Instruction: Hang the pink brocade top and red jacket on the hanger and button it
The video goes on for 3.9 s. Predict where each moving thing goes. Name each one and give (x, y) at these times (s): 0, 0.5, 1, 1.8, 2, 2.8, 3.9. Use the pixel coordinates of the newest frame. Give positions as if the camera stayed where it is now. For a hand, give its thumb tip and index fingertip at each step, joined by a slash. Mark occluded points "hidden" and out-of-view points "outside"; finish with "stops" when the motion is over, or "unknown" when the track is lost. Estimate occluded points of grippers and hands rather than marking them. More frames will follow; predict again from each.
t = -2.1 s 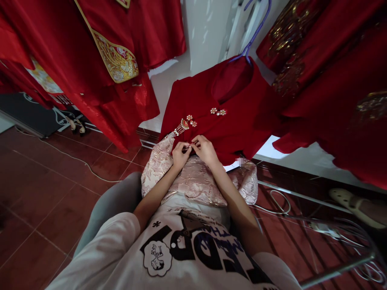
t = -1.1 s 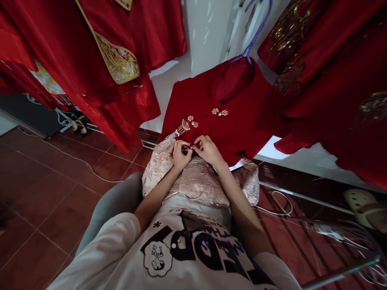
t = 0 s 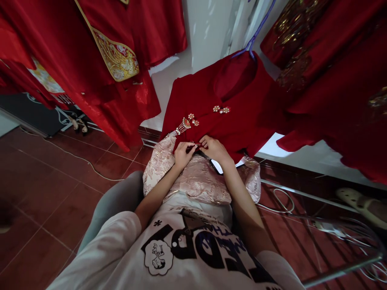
left hand: (196, 146)/(195, 145) (198, 146)/(196, 150) (192, 116)/(197, 121) (210, 129)/(214, 126) (231, 115)/(236, 115) (224, 112)/(219, 112) (213, 96)/(212, 99)
right hand: (202, 148)/(199, 144) (197, 150)/(199, 145) (208, 149)/(212, 145) (213, 153)/(220, 150) (224, 146)/(235, 146) (254, 144)/(257, 142) (223, 113)/(225, 97)

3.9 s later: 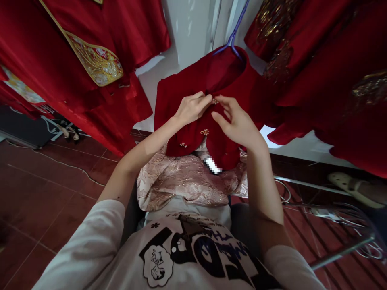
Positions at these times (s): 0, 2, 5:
red jacket with floral clasps: (212, 109) (165, 146) (168, 137)
pink brocade top: (189, 177) (194, 159) (196, 170)
purple wire hanger: (230, 43) (233, 50) (227, 52)
left hand: (201, 95)/(200, 99) (167, 128)/(163, 130) (208, 130)/(208, 134)
right hand: (211, 114)/(212, 97) (271, 106)/(279, 97) unknown

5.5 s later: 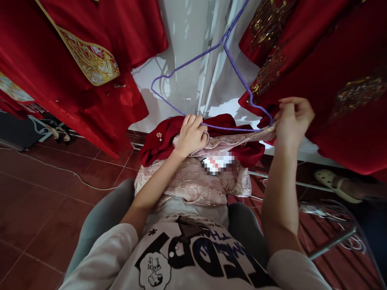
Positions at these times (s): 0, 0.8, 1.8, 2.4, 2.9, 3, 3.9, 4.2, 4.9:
red jacket with floral clasps: (166, 139) (166, 139) (166, 139) (166, 139) (166, 139) (166, 139) (166, 139) (161, 142) (155, 130)
pink brocade top: (193, 171) (195, 167) (193, 170) (194, 169) (192, 166) (190, 164) (192, 157) (190, 159) (189, 159)
purple wire hanger: (223, 55) (224, 54) (230, 54) (231, 50) (231, 51) (231, 51) (226, 52) (228, 49) (227, 52)
left hand: (203, 131)/(203, 134) (214, 126)/(211, 127) (225, 130)/(227, 131) (228, 129)/(227, 131) (190, 117)/(187, 121) (163, 106)/(159, 110) (182, 95)/(183, 97) (167, 135)/(164, 116) (149, 91)/(147, 98)
right hand: (282, 107)/(280, 103) (270, 71)/(272, 63) (266, 61)/(277, 37) (266, 63)/(254, 77) (255, 62)/(246, 83) (256, 61)/(246, 84) (245, 66)/(238, 89) (247, 66)/(240, 88) (253, 64)/(244, 88)

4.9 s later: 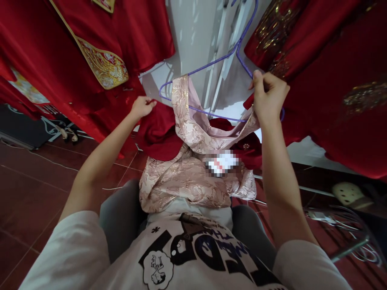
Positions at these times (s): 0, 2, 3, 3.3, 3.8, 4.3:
red jacket with floral clasps: (161, 131) (194, 108) (220, 102) (224, 101) (220, 108) (217, 117)
pink brocade top: (195, 160) (198, 165) (198, 179) stops
left hand: (157, 94)/(154, 100) (188, 80)/(178, 81) (206, 93)/(202, 90) (206, 93)/(200, 91) (201, 91)/(195, 92) (212, 91)/(215, 105)
right hand: (259, 69)/(249, 92) (226, 95)/(235, 97) (273, 87)/(271, 90) (260, 73)/(265, 84) (210, 99)/(223, 107) (219, 94)/(213, 102)

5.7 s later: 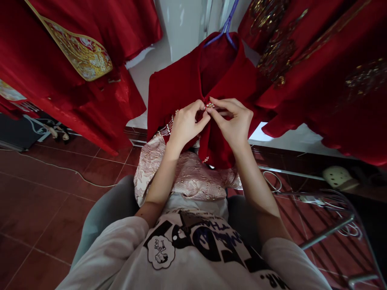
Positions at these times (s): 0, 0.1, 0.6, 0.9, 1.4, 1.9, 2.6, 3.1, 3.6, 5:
left hand: (208, 112)/(208, 113) (210, 110)/(209, 114) (209, 110)/(211, 113) (212, 110)/(216, 110) (210, 108)/(216, 113) (198, 108)/(200, 105) (203, 118)/(205, 118) (205, 132)/(209, 131) (187, 118)/(192, 112) (182, 118)/(186, 114)
right hand: (208, 110)/(207, 99) (208, 109)/(209, 98) (209, 109)/(209, 97) (213, 111)/(214, 93) (233, 119)/(235, 110) (223, 128)/(222, 121) (208, 133)/(211, 128) (203, 128)/(206, 116) (211, 118)/(211, 114) (191, 117)/(188, 117)

